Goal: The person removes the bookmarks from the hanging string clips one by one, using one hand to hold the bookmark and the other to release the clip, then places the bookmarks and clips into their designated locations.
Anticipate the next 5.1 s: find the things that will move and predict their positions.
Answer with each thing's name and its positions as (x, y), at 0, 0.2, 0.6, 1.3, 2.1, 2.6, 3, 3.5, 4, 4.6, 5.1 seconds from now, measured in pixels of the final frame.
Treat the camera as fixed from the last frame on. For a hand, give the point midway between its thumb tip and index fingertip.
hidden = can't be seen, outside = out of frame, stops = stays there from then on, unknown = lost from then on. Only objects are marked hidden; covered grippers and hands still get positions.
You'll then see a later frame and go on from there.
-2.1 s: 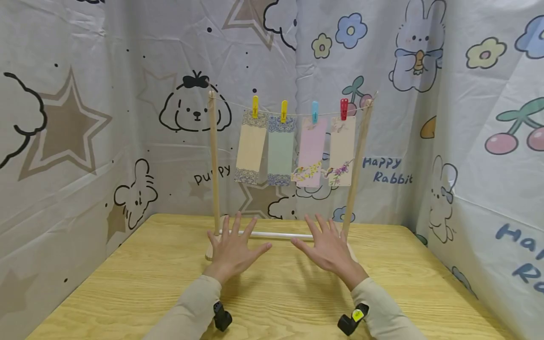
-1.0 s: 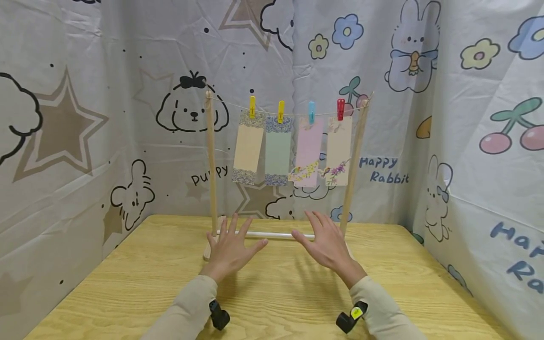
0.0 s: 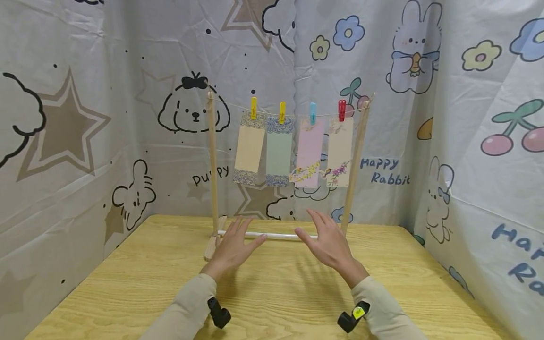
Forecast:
left hand: (259, 224) (259, 223) (259, 222) (259, 224) (260, 222) (257, 221) (255, 219) (253, 216) (250, 212) (247, 210) (242, 204)

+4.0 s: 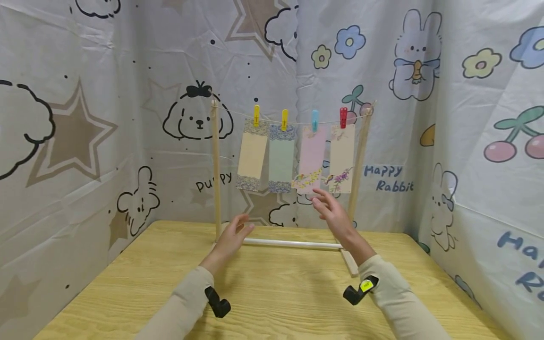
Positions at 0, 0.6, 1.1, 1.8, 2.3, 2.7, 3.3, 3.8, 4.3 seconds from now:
left hand: (252, 218) (249, 216) (245, 209) (242, 202) (240, 196) (239, 192) unknown

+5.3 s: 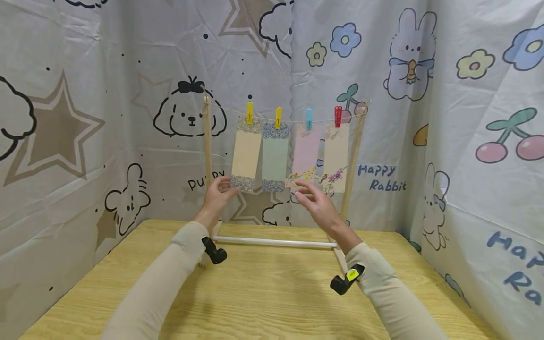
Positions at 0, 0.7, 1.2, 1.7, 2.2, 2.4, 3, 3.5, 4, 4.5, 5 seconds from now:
right hand: (295, 187) (299, 183) (302, 173) (300, 160) (304, 149) (303, 147) (299, 141) (289, 134) (277, 118) (268, 115) (264, 113)

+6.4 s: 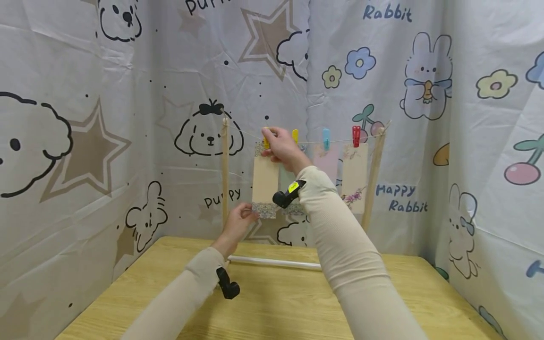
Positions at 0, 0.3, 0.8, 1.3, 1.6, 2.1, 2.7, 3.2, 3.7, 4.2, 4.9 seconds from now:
yellow clothespin: (266, 140) (267, 140) (266, 140) (267, 137) (267, 135) (269, 129) (268, 123) (269, 126) (268, 132) (269, 135) (270, 139)
right hand: (263, 130) (262, 131) (263, 132) (265, 130) (267, 128) (272, 122) (269, 116) (269, 119) (270, 124) (270, 127) (271, 131)

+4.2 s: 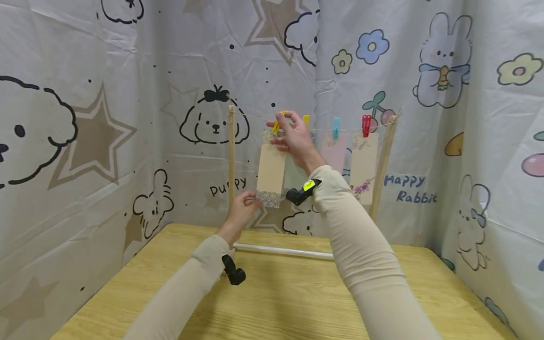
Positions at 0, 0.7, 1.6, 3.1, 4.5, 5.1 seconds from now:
cream bookmark with patterned ends: (272, 169) (268, 171) (264, 174) (260, 183) (263, 195) (263, 199)
yellow clothespin: (277, 124) (278, 128) (282, 135) (286, 155) (288, 173) (290, 179)
left hand: (262, 199) (258, 200) (255, 203) (252, 212) (254, 223) (254, 229)
right hand: (277, 116) (278, 120) (280, 128) (285, 148) (286, 165) (288, 172)

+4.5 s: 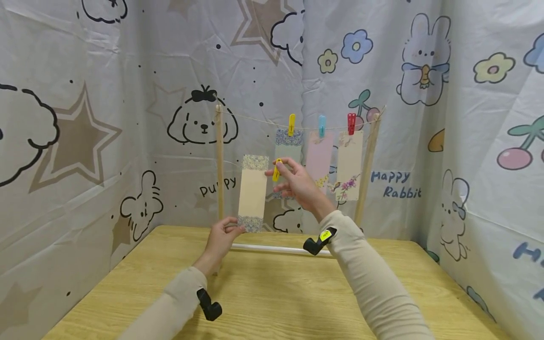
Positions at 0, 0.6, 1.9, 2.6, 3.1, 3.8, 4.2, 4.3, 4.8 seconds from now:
cream bookmark with patterned ends: (252, 194) (252, 198) (252, 212) (253, 214) (254, 220) (250, 227) (246, 230) (245, 232) (241, 238)
yellow clothespin: (276, 171) (278, 177) (281, 196) (282, 200) (289, 207) (296, 221) (297, 226) (299, 228) (303, 230)
left hand: (243, 222) (244, 228) (244, 242) (244, 244) (244, 250) (240, 256) (236, 261) (235, 263) (230, 268)
right hand: (274, 164) (276, 171) (279, 189) (280, 193) (287, 199) (295, 211) (296, 215) (297, 217) (301, 220)

